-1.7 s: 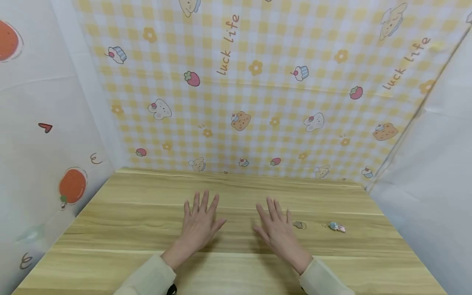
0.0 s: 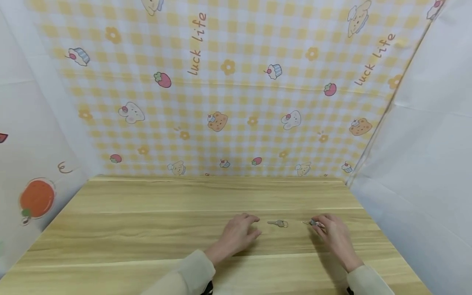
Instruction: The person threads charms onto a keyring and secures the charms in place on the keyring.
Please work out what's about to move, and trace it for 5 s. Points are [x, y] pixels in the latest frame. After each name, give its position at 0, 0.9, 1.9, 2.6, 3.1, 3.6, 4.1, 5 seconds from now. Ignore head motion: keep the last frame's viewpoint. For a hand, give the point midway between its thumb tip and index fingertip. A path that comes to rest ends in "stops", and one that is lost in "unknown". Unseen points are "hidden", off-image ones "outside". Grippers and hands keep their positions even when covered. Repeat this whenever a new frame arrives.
metal key with keyring: [280, 223] [280, 223] [285, 222] [279, 224] [274, 226] [265, 233] stops
blue and pink figure charm with clasp: [314, 223] [315, 221] hidden hidden [298, 237] [282, 240] [281, 241] [278, 243]
left hand: [258, 228] [275, 225] [284, 223] [280, 227] [273, 229] [263, 230] stops
right hand: [311, 226] [305, 224] [303, 224] [302, 224] [288, 224] [270, 228] stops

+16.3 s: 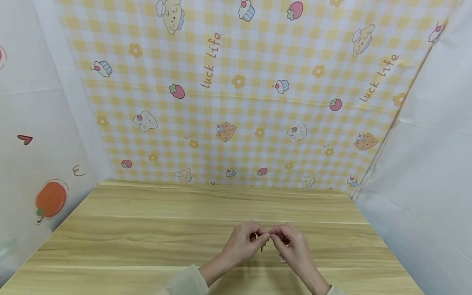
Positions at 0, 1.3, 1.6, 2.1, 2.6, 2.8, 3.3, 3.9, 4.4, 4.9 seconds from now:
metal key with keyring: [262, 247] [265, 246] [264, 246] [263, 245] [265, 245] [266, 244] [257, 236] [237, 231] [233, 241] [234, 246]
blue and pink figure charm with clasp: [282, 257] [282, 258] [282, 258] [281, 258] [281, 257] [282, 257] [281, 251] [261, 238] [256, 247] [256, 246]
left hand: [266, 242] [265, 241] [265, 241] [266, 241] [267, 240] [267, 239] [255, 227] [237, 230] [231, 243] [231, 245]
right hand: [268, 239] [268, 238] [268, 238] [268, 238] [269, 237] [268, 236] [261, 236] [256, 241] [253, 251] [253, 250]

